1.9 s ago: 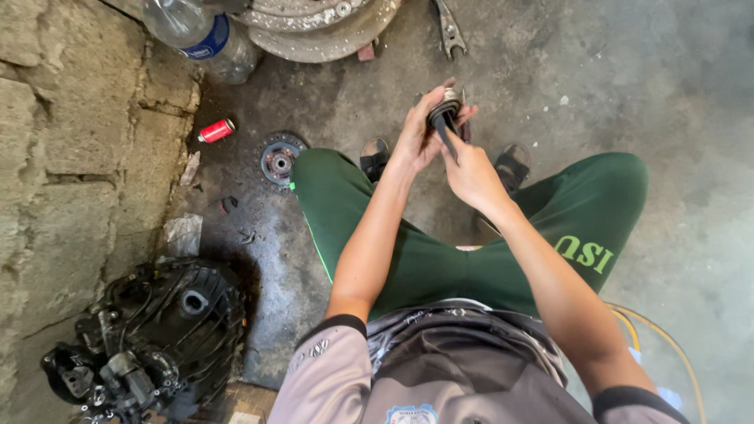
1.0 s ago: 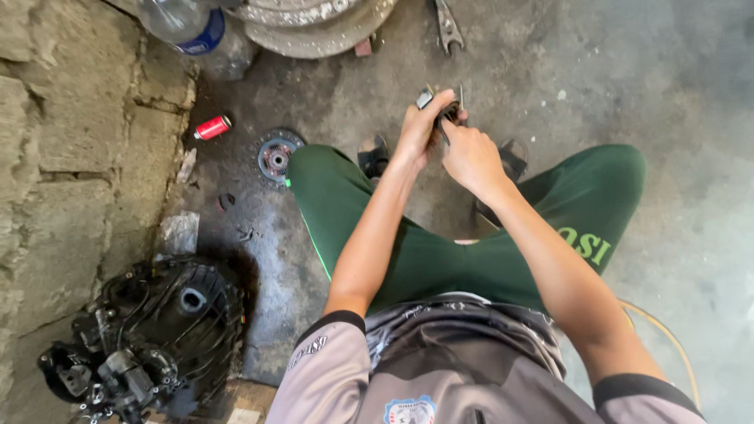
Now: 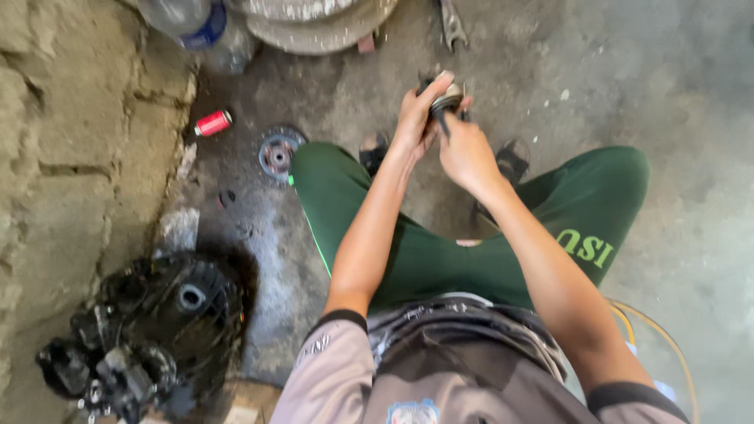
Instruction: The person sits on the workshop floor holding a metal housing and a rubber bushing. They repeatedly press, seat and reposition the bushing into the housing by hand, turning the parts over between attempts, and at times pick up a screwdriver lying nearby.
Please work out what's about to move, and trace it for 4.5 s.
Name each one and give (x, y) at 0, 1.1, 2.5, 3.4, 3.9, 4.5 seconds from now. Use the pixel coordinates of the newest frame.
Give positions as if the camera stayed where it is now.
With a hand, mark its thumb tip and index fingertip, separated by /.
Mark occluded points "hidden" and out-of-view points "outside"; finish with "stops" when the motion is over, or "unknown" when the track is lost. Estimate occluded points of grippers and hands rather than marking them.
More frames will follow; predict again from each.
round metal bearing housing: (445, 99) (446, 98) (452, 97) (454, 102) (445, 98) (456, 120)
rolled dark gray sandpaper sheet: (443, 120) (441, 115) (451, 120) (448, 125) (442, 124) (461, 133)
left hand: (443, 79)/(452, 88) (442, 77)/(450, 82) (440, 81)/(456, 81) (447, 83)/(445, 74) (442, 85)/(427, 69) (455, 96)/(447, 92)
right hand: (445, 131)/(441, 116) (450, 145)/(441, 116) (446, 128)/(440, 126) (451, 142)/(445, 121) (448, 148)/(441, 121) (450, 142)/(443, 142)

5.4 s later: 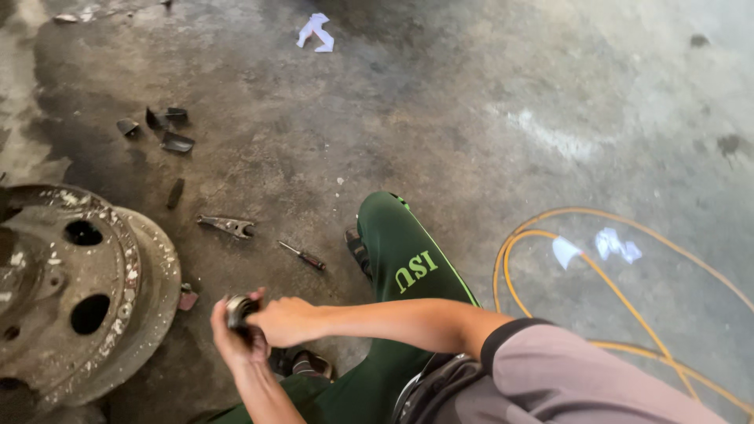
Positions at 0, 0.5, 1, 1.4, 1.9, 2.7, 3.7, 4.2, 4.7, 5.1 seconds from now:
round metal bearing housing: (240, 312) (245, 311) (242, 311) (244, 299) (234, 307) (248, 295) (239, 308) (248, 305) (238, 301) (246, 298)
rolled dark gray sandpaper sheet: (247, 316) (253, 327) (249, 325) (254, 301) (245, 320) (252, 308) (254, 319) (252, 315) stops
left hand: (220, 303)/(239, 295) (222, 301)/(242, 297) (222, 299)/(242, 296) (224, 299)/(249, 283) (216, 300)/(240, 287) (233, 289)/(237, 290) (217, 295)/(236, 286) (231, 289)/(232, 287) (215, 296)/(233, 288) (229, 292)/(242, 289)
right hand: (270, 336)/(253, 327) (274, 331)/(256, 325) (266, 328)/(257, 324) (258, 318)/(257, 318) (264, 327)/(246, 319) (276, 318)/(268, 315) (268, 323)/(245, 317) (273, 318)/(264, 313) (272, 317)/(251, 311) (271, 315)/(261, 311)

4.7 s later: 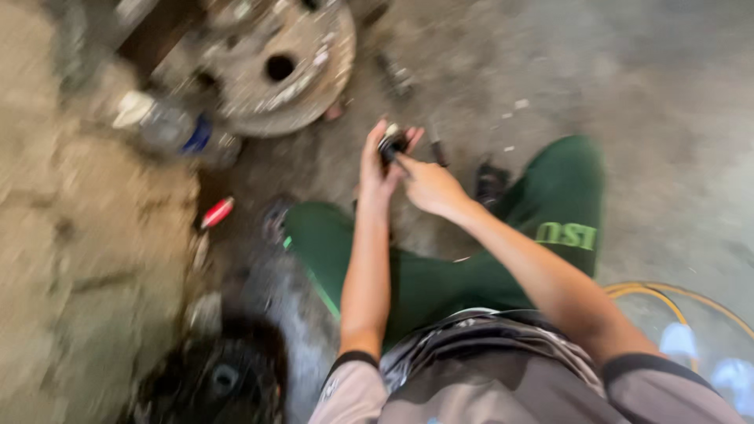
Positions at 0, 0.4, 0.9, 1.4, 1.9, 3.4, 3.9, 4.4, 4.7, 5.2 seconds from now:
round metal bearing housing: (392, 143) (400, 145) (400, 145) (405, 143) (393, 142) (393, 142) (407, 142) stops
rolled dark gray sandpaper sheet: (398, 161) (397, 159) (397, 161) (401, 158) (394, 159) (396, 162) (406, 163) (418, 162) (413, 165) (407, 166)
left hand: (380, 124)/(396, 129) (393, 129)/(401, 135) (393, 129)/(401, 134) (399, 129)/(402, 134) (386, 123)/(393, 129) (384, 134)/(386, 124) (404, 134)/(390, 122) (395, 131)/(404, 121) (400, 130)/(412, 131) (400, 131)/(408, 138)
right hand: (408, 176)/(394, 158) (409, 174)/(401, 165) (412, 176)/(405, 165) (414, 175)/(409, 168) (401, 170)/(398, 164) (409, 178)/(399, 161) (422, 183)/(407, 161) (414, 174)/(412, 174) (417, 171)/(406, 158) (417, 176)/(408, 165)

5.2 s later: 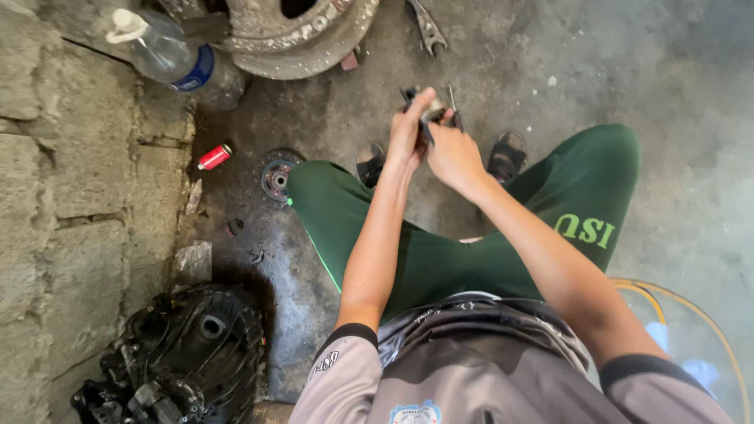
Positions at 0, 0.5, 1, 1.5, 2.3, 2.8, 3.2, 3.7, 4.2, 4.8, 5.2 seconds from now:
round metal bearing housing: (431, 113) (403, 98) (408, 111) (419, 113) (414, 119) (412, 117) (435, 114) (448, 116) (440, 112) (418, 111) (410, 109)
rolled dark gray sandpaper sheet: (426, 133) (465, 128) (505, 164) (505, 165) (505, 170) (501, 171) (490, 154) (469, 153) (463, 132) (461, 131) (449, 132)
left hand: (425, 93)/(432, 101) (383, 80)/(407, 83) (378, 90)/(436, 100) (389, 90)/(445, 104) (377, 98)/(438, 116) (376, 97)/(438, 111) (408, 97)/(460, 102) (426, 101)/(464, 100) (417, 103)/(437, 103) (396, 94)/(429, 96) (388, 89)/(419, 94)
right hand: (435, 146)/(428, 132) (473, 168)/(461, 137) (521, 181)/(503, 185) (522, 181)/(499, 183) (520, 186)/(498, 188) (516, 188)/(494, 188) (490, 185)/(484, 164) (490, 179)/(460, 135) (485, 171)/(455, 142) (465, 163)/(451, 138) (458, 159)/(441, 131)

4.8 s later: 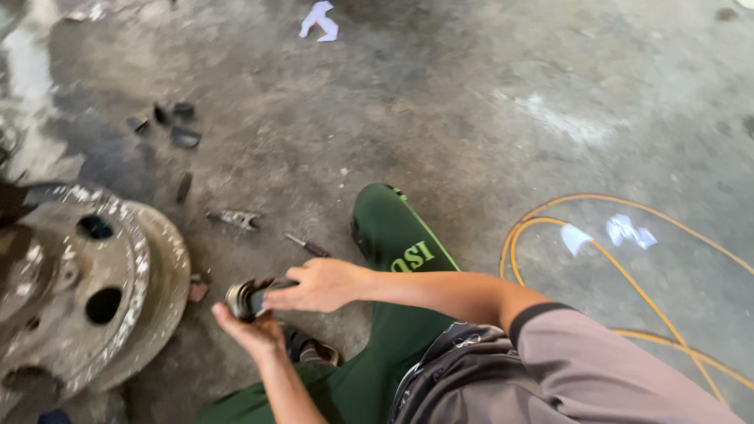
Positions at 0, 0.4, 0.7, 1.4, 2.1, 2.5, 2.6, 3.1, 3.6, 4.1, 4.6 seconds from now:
round metal bearing housing: (244, 299) (240, 302) (240, 303) (227, 310) (251, 296) (255, 295) (252, 295) (249, 297) (250, 296) (255, 289) (262, 285)
rolled dark gray sandpaper sheet: (270, 292) (266, 298) (263, 299) (247, 312) (272, 294) (277, 295) (275, 293) (275, 294) (274, 294) (260, 297) (272, 293)
left hand: (213, 308)/(244, 282) (207, 310)/(237, 287) (206, 315)/(237, 288) (196, 324)/(230, 292) (223, 299)/(250, 283) (227, 296)/(252, 280) (225, 298)/(246, 283) (222, 298)/(247, 283) (225, 298)/(247, 284) (229, 294)/(250, 278) (235, 290)/(262, 272)
right hand: (297, 304)/(266, 304) (294, 304)/(257, 306) (280, 311)/(254, 309) (279, 315)/(245, 318) (287, 306)/(263, 301) (284, 310)/(270, 298) (281, 305)/(267, 296) (278, 305)/(261, 298) (275, 304)/(261, 296) (274, 305)/(258, 295) (264, 296)/(254, 284)

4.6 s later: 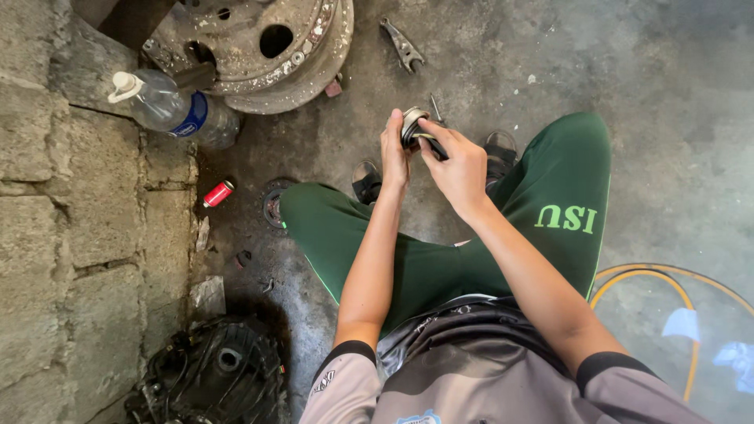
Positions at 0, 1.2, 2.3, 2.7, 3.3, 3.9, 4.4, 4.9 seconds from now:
round metal bearing housing: (413, 127) (417, 118) (406, 122) (415, 126) (423, 129) (426, 133) (432, 120) (426, 125)
rolled dark gray sandpaper sheet: (431, 144) (428, 140) (417, 140) (421, 141) (431, 146) (426, 148) (441, 136) (428, 144)
left hand: (392, 114)/(420, 117) (403, 111)/(432, 107) (386, 104)/(422, 110) (400, 110)/(430, 117) (416, 111)/(434, 119) (413, 113)/(426, 122) (411, 115)/(428, 109) (412, 107)/(430, 106)
right hand: (423, 141)/(425, 122) (426, 155)/(417, 136) (412, 148)/(406, 138) (414, 149)/(420, 163) (427, 158)/(427, 164) (429, 161)/(424, 154) (432, 144)/(430, 144) (425, 151)/(420, 155)

